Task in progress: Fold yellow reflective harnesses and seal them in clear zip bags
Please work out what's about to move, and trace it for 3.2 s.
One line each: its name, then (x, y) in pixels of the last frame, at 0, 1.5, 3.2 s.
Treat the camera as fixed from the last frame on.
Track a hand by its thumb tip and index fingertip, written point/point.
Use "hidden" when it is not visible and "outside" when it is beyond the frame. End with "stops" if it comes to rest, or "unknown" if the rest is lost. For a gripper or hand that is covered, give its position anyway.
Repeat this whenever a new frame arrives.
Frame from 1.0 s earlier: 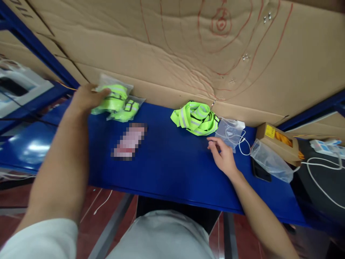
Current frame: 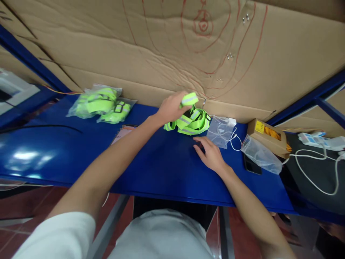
yellow reflective harness: (187, 117) (175, 144) (216, 149)
left hand: (191, 106)/(190, 97) (156, 113)/(146, 108) (165, 152)/(169, 153)
right hand: (196, 146)/(193, 140) (229, 154)/(220, 152) (257, 124)/(252, 103)

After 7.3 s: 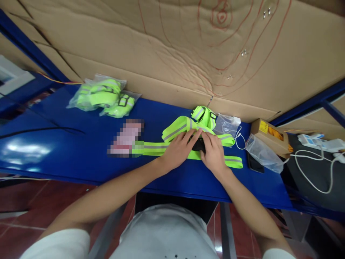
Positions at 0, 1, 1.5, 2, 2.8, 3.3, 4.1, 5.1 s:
yellow reflective harness: (194, 142) (228, 146) (204, 160) (193, 165) (189, 167) (190, 171) (223, 186) (201, 160)
left hand: (189, 143)/(200, 130) (225, 179)/(230, 152) (218, 134)/(219, 146) (208, 146)/(207, 137) (205, 144)/(208, 140) (207, 150)/(208, 139) (222, 257)/(225, 216) (213, 154)/(218, 151)
right hand: (204, 149)/(199, 133) (256, 158)/(239, 125) (241, 124)/(236, 124) (205, 136)/(201, 129) (210, 132)/(210, 127) (204, 140)/(203, 127) (252, 160)/(245, 138) (212, 136)/(215, 126)

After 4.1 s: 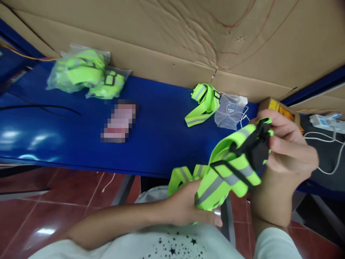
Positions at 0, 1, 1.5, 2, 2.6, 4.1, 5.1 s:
yellow reflective harness: (226, 171) (201, 143) (195, 150) (196, 149) (200, 149) (195, 141) (200, 135)
left hand: (223, 237)/(226, 198) (215, 136)/(221, 134) (201, 112)/(214, 126) (206, 136)/(209, 127) (202, 118)/(215, 128) (204, 125)/(207, 120) (211, 142)/(212, 135)
right hand: (268, 142)/(259, 115) (215, 116)/(218, 104) (214, 127)/(207, 122) (207, 130)/(205, 113) (214, 125)/(211, 119) (208, 135)/(200, 129) (206, 124)/(212, 112)

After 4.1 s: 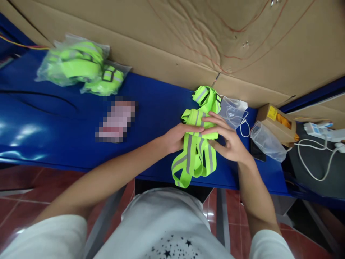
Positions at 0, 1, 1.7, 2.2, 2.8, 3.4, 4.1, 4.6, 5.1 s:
yellow reflective harness: (196, 145) (201, 139) (204, 139) (200, 138) (201, 131) (201, 128) (206, 127) (208, 124) (201, 117)
left hand: (206, 129)/(210, 125) (212, 147)/(213, 140) (208, 144)/(217, 143) (206, 120)/(212, 127) (206, 141)/(209, 130) (201, 117)/(204, 114) (211, 139)/(213, 109) (215, 139)/(209, 116) (210, 125)/(202, 111)
right hand: (209, 139)/(202, 134) (208, 128)/(214, 117) (214, 134)/(219, 120) (214, 134)/(209, 125) (205, 135)/(207, 117) (204, 136)/(197, 125) (204, 135)/(206, 119) (210, 122)/(210, 116) (216, 119)/(209, 111)

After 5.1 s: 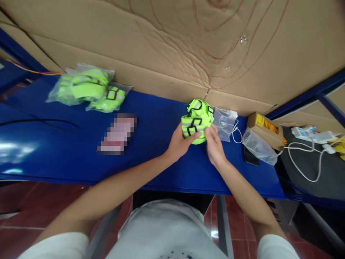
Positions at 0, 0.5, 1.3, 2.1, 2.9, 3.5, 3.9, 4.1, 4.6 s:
yellow reflective harness: (195, 127) (186, 116) (196, 131) (194, 134) (192, 128) (196, 121) (194, 124) (194, 119) (184, 118)
clear zip bag: (224, 124) (231, 124) (218, 121) (207, 115) (202, 111) (205, 106) (197, 106) (192, 109) (181, 118)
left hand: (202, 134)/(195, 122) (189, 117)/(189, 115) (198, 136)/(199, 127) (199, 138)/(196, 128) (195, 125)/(186, 124) (194, 126)/(186, 120) (195, 126)/(194, 115) (199, 128)/(199, 120) (196, 126)/(197, 124)
right hand: (208, 129)/(202, 122) (235, 113)/(233, 110) (211, 133)/(205, 129) (212, 129)/(208, 123) (205, 133)/(205, 135) (192, 135)/(194, 126) (194, 141)/(198, 126) (196, 134)/(197, 126) (196, 139)/(196, 121)

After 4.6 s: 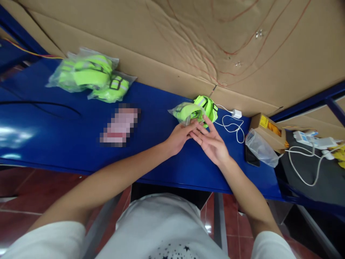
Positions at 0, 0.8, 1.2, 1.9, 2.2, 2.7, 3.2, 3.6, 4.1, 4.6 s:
yellow reflective harness: (190, 114) (200, 140) (188, 148) (181, 152) (181, 147) (181, 147) (181, 150) (182, 152) (183, 157) (183, 162)
clear zip bag: (187, 114) (203, 139) (189, 144) (182, 148) (182, 143) (182, 143) (182, 145) (183, 148) (183, 153) (184, 158)
left hand: (201, 123)/(202, 121) (205, 160)/(205, 129) (196, 134)/(196, 128) (195, 138)/(197, 135) (190, 124)/(192, 130) (186, 119)/(190, 123) (185, 118)/(189, 120) (188, 122)/(193, 123) (192, 129)/(197, 128) (195, 135)/(200, 134)
right hand: (201, 136)/(201, 118) (209, 136)/(207, 130) (202, 140)/(202, 134) (203, 143)/(205, 144) (205, 137)/(205, 136) (204, 134)/(206, 138) (204, 135)/(206, 137) (202, 137)/(204, 139) (199, 140)/(201, 141) (196, 143)/(200, 144)

